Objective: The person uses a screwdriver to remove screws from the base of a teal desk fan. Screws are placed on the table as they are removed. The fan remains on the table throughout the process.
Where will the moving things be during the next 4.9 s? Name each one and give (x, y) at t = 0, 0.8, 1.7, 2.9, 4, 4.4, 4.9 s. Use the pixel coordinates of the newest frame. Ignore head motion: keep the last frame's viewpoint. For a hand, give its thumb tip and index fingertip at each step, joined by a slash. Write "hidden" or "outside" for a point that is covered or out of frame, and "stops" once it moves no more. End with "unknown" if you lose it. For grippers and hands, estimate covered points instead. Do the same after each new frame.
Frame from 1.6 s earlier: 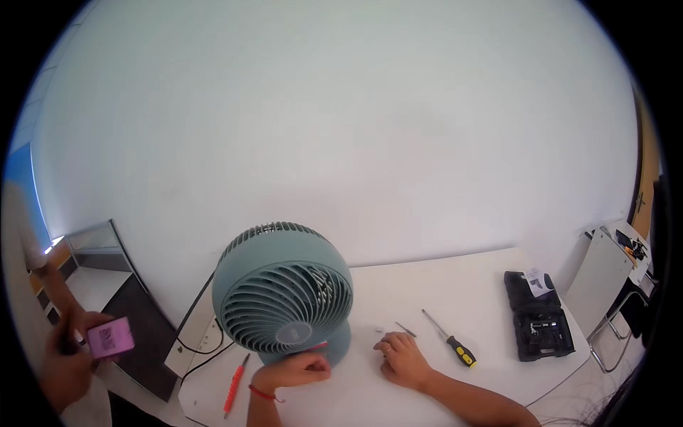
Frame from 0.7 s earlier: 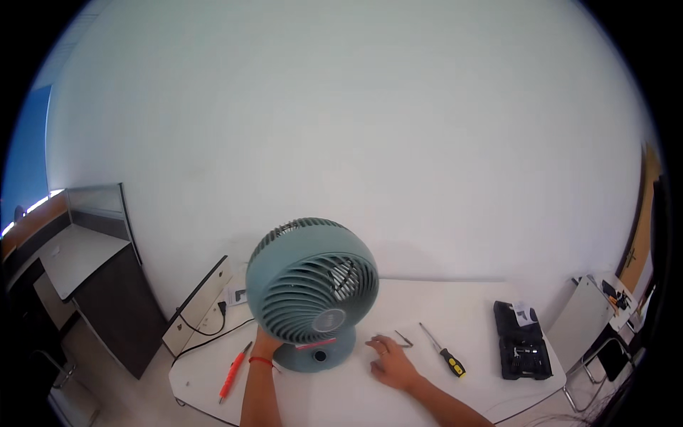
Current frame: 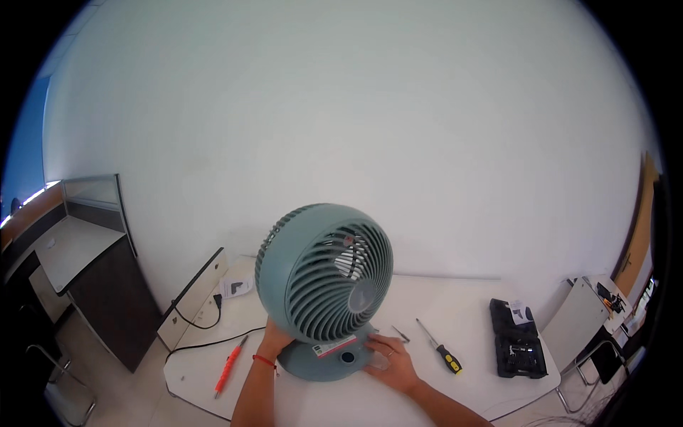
teal desk fan: (323, 290) (325, 285) (326, 295) (363, 298) (394, 277) (463, 308) (615, 335)
black and yellow screwdriver: (442, 350) (442, 350) hidden (444, 330) (442, 338) (453, 325) (464, 321)
left hand: (306, 321)/(296, 300) (327, 321)/(325, 308) (297, 323)/(304, 321) (306, 314)/(285, 290) (372, 360)/(371, 358) (411, 397)/(417, 391) outside
right hand: (367, 370)/(367, 345) (375, 348)/(382, 323) (396, 311)/(401, 289) (444, 345)/(442, 328) (437, 352)/(438, 345) (446, 339)/(450, 333) (452, 333)/(456, 331)

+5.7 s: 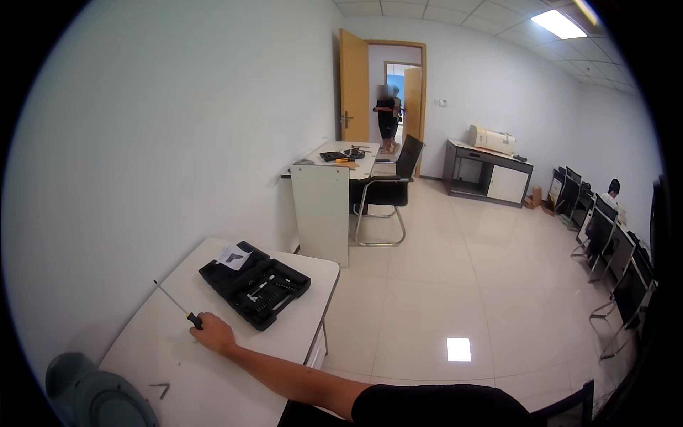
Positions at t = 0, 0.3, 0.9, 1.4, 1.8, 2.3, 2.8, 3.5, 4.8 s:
teal desk fan: (96, 395) (98, 391) (101, 409) (99, 411) (100, 411) (97, 413) (98, 412) (98, 411) (96, 422)
black and yellow screwdriver: (191, 317) (190, 319) (162, 333) (167, 366) (169, 371) (156, 387) (159, 387) (159, 394) outside
left hand: outside outside/(196, 416) unknown
right hand: (194, 329)/(200, 326) (192, 328)/(199, 326) (175, 344)/(174, 326) (186, 368)/(180, 361) (187, 369)/(180, 362) (183, 393)/(183, 381) (186, 388)/(178, 379) (186, 405)/(184, 401) outside

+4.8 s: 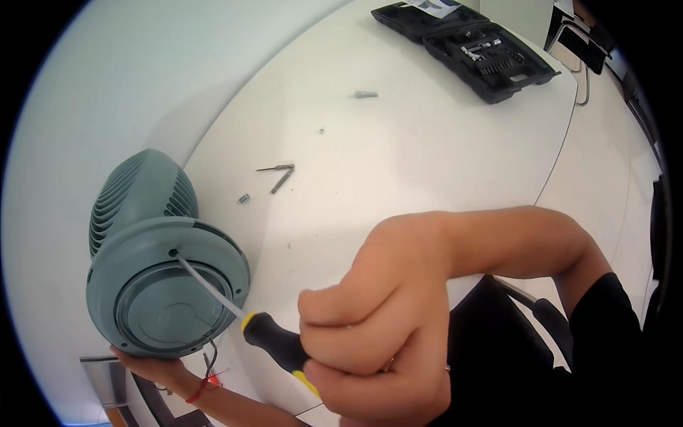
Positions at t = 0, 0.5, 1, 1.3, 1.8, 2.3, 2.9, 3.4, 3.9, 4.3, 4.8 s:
black and yellow screwdriver: (259, 330) (249, 325) (254, 318) (255, 311) (244, 312) (243, 286) (263, 201) (274, 217) (272, 199) (278, 196) (276, 193)
left hand: (111, 348)/(115, 322) (114, 347)/(118, 321) (113, 346)/(120, 320) (113, 347)/(119, 320) (112, 347)/(118, 319) (114, 346)/(120, 320) (134, 319)/(151, 309) stops
right hand: (338, 379)/(342, 382) (340, 398)/(338, 405) (346, 397)/(334, 388) (346, 393)/(329, 364) (357, 380)/(314, 363) (321, 366)/(314, 357) (326, 238)/(342, 201) (334, 256)/(340, 260) (356, 210)/(332, 231) (347, 228)/(357, 188) (355, 211)/(353, 180)

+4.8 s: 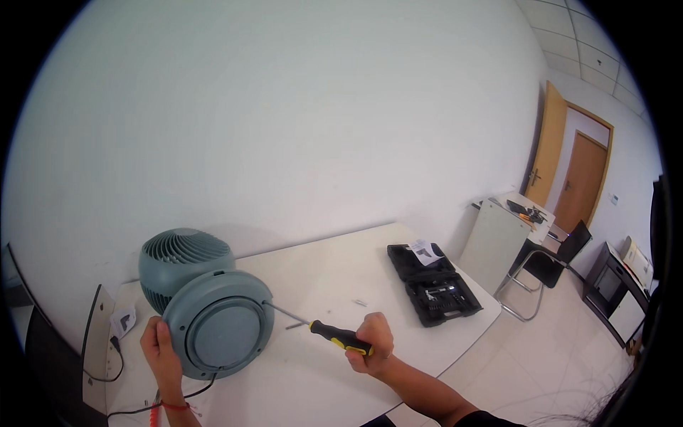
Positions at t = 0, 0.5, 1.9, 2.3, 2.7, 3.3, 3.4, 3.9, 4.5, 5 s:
black and yellow screwdriver: (318, 328) (319, 326) (317, 325) (318, 319) (320, 319) (319, 319) (320, 320) (319, 312) (299, 349) (312, 331)
left hand: (158, 320)/(167, 332) (157, 320)/(167, 332) (155, 321)/(166, 328) (155, 321)/(166, 327) (156, 321)/(166, 328) (158, 320)/(166, 331) (158, 320)/(167, 331) (149, 320)/(156, 319) stops
right hand: (344, 350)/(355, 336) (343, 346)/(351, 336) (341, 347)/(359, 328) (342, 338)/(351, 325) (342, 333)/(351, 321) (349, 332)/(360, 316) (349, 334)/(363, 318) (344, 324)/(356, 309) (308, 378)/(312, 369) (325, 351)/(333, 352)

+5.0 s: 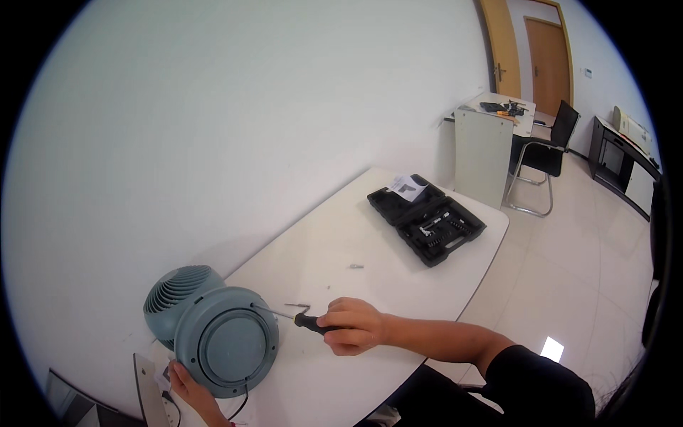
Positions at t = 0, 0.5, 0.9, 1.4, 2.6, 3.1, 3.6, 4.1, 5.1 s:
black and yellow screwdriver: (302, 320) (303, 318) (300, 321) (305, 318) (303, 342) (301, 337) (299, 340) (300, 337) (304, 332)
left hand: (173, 363)/(184, 360) (171, 364)/(181, 359) (172, 364)/(185, 362) (172, 364)/(181, 357) (150, 364)/(154, 357) stops
right hand: (325, 334)/(327, 335) (329, 332)/(338, 325) (326, 337)/(328, 326) (326, 336)/(327, 329) (326, 368)/(324, 368) (319, 366)/(321, 360) (320, 370)/(320, 368) (320, 370)/(319, 368) (322, 368)/(317, 363)

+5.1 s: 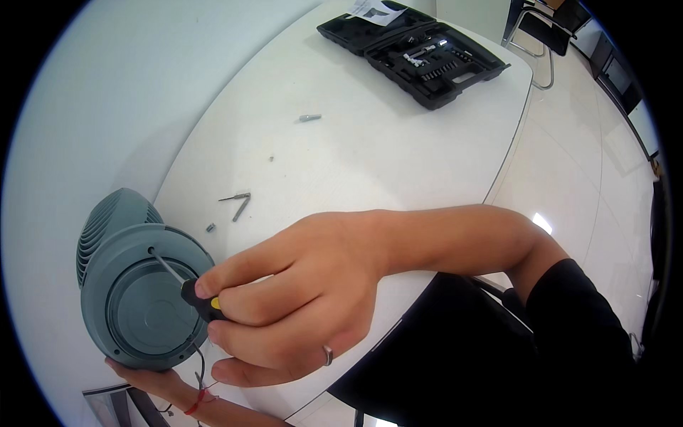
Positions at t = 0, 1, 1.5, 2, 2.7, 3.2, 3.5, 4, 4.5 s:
teal desk fan: (143, 276) (142, 277) (142, 278) (143, 278) (143, 276) (150, 272) (122, 291) stops
black and yellow screwdriver: (195, 292) (198, 300) (191, 304) (193, 296) (195, 287) (214, 271) (249, 247) (260, 238) (236, 241)
left hand: (107, 360)/(112, 338) (107, 359)/(112, 339) (106, 360)/(112, 338) (106, 359)/(113, 337) (106, 358)/(111, 336) (122, 358)/(118, 349) (209, 311)/(175, 299) (251, 240)/(210, 221) (227, 260)/(202, 238)
right hand: (250, 361)/(234, 358) (259, 361)/(236, 372) (256, 370)/(256, 382) (264, 373)/(240, 370) (268, 384)/(259, 340) (289, 318)/(282, 310) (315, 276)/(302, 279) (302, 257)/(277, 220) (292, 239)/(273, 250)

